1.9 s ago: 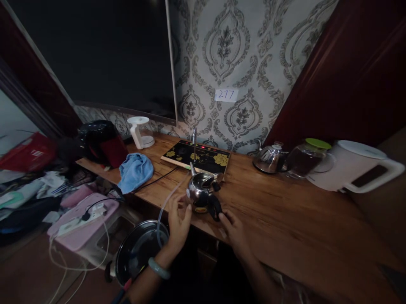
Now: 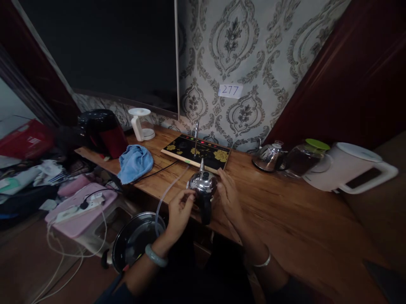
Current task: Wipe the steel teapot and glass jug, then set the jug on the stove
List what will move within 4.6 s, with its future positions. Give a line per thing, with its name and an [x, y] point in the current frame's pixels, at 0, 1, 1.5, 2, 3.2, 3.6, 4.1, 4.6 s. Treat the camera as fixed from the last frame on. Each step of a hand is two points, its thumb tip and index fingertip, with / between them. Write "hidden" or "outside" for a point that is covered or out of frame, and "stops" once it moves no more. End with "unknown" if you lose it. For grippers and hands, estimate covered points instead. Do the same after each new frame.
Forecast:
steel teapot with black handle: [202, 189] [206, 190] [207, 193] [207, 190] [210, 190] [213, 190] stops
blue cloth: [135, 163] [135, 163] [135, 163] hidden [171, 221] [248, 222] [221, 184] [229, 173]
left hand: [194, 195]/[196, 194] [203, 196]/[199, 177] [154, 159]/[140, 153] unknown
right hand: [217, 184]/[212, 172] [209, 215]/[206, 211] [222, 208]/[219, 208] [223, 206]/[219, 209] [226, 208]/[225, 203] [241, 222]/[240, 216] [220, 175]/[218, 169] [226, 169]/[221, 161]

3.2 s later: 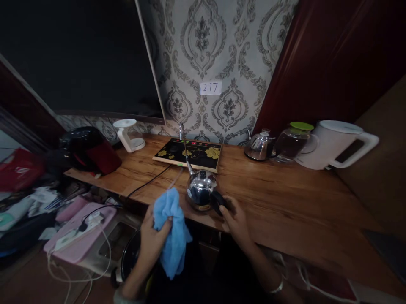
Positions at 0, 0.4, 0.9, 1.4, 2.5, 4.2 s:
blue cloth: [172, 228] [247, 217] [216, 183] [220, 170] [261, 215] [201, 200]
left hand: [171, 215]/[170, 208] [234, 239]/[241, 216] [205, 191]/[197, 174] [205, 193]/[192, 176] [207, 218]/[185, 185] [202, 206]/[205, 191]
right hand: [222, 206]/[220, 201] [235, 218]/[235, 212] [211, 173]/[209, 168] [216, 166]/[210, 159] [261, 207]/[255, 203] [219, 205]/[215, 203]

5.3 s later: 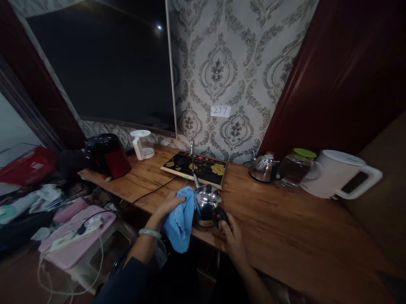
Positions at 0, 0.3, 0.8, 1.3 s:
blue cloth: [181, 220] [151, 179] [142, 173] [142, 173]
left hand: [184, 199]/[186, 199] [144, 166]/[143, 160] [174, 194]/[173, 185] [206, 222]/[198, 202]
right hand: [223, 220]/[218, 217] [222, 222]/[218, 218] [218, 216]/[217, 218] [228, 212]/[232, 223]

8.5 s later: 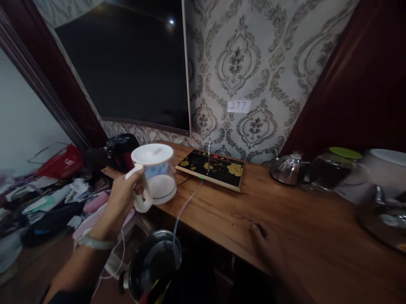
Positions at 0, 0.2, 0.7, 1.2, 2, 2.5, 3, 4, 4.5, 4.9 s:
glass jug with white handle: [157, 179] [178, 206] [211, 208] [211, 206] [210, 205] [209, 208] [209, 208] [209, 208] [212, 197] [217, 201]
round white jug lid with steel underside: [152, 154] [175, 183] [210, 185] [209, 184] [218, 177] [246, 192] [195, 230] [162, 179] stops
left hand: [144, 168]/[137, 180] [163, 201]/[154, 213] [204, 205]/[197, 222] [210, 205]/[207, 217] [211, 204]/[211, 208] [196, 208]/[194, 211] [181, 227]/[188, 234] [156, 177]/[155, 177] [158, 179]/[157, 182] [157, 182]/[156, 179]
right hand: [253, 223]/[250, 228] [253, 225]/[251, 229] [244, 229]/[241, 234] [220, 184]/[210, 172] [221, 175]/[220, 171] [254, 190]/[237, 178] [203, 215]/[190, 214] [233, 229]/[229, 228] [199, 222]/[200, 210] [223, 220]/[227, 209]

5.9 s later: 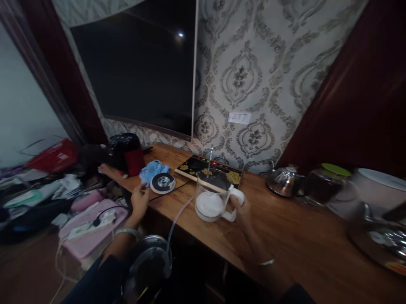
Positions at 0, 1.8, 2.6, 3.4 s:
blue cloth: [152, 171] [156, 162] [261, 266] [223, 235]
left hand: [148, 188]/[147, 183] [150, 159]/[147, 155] [231, 252]/[235, 236] [216, 238]/[215, 227]
right hand: [231, 196]/[233, 196] [261, 246]/[259, 244] [259, 251]/[258, 242] [223, 252]/[216, 227]

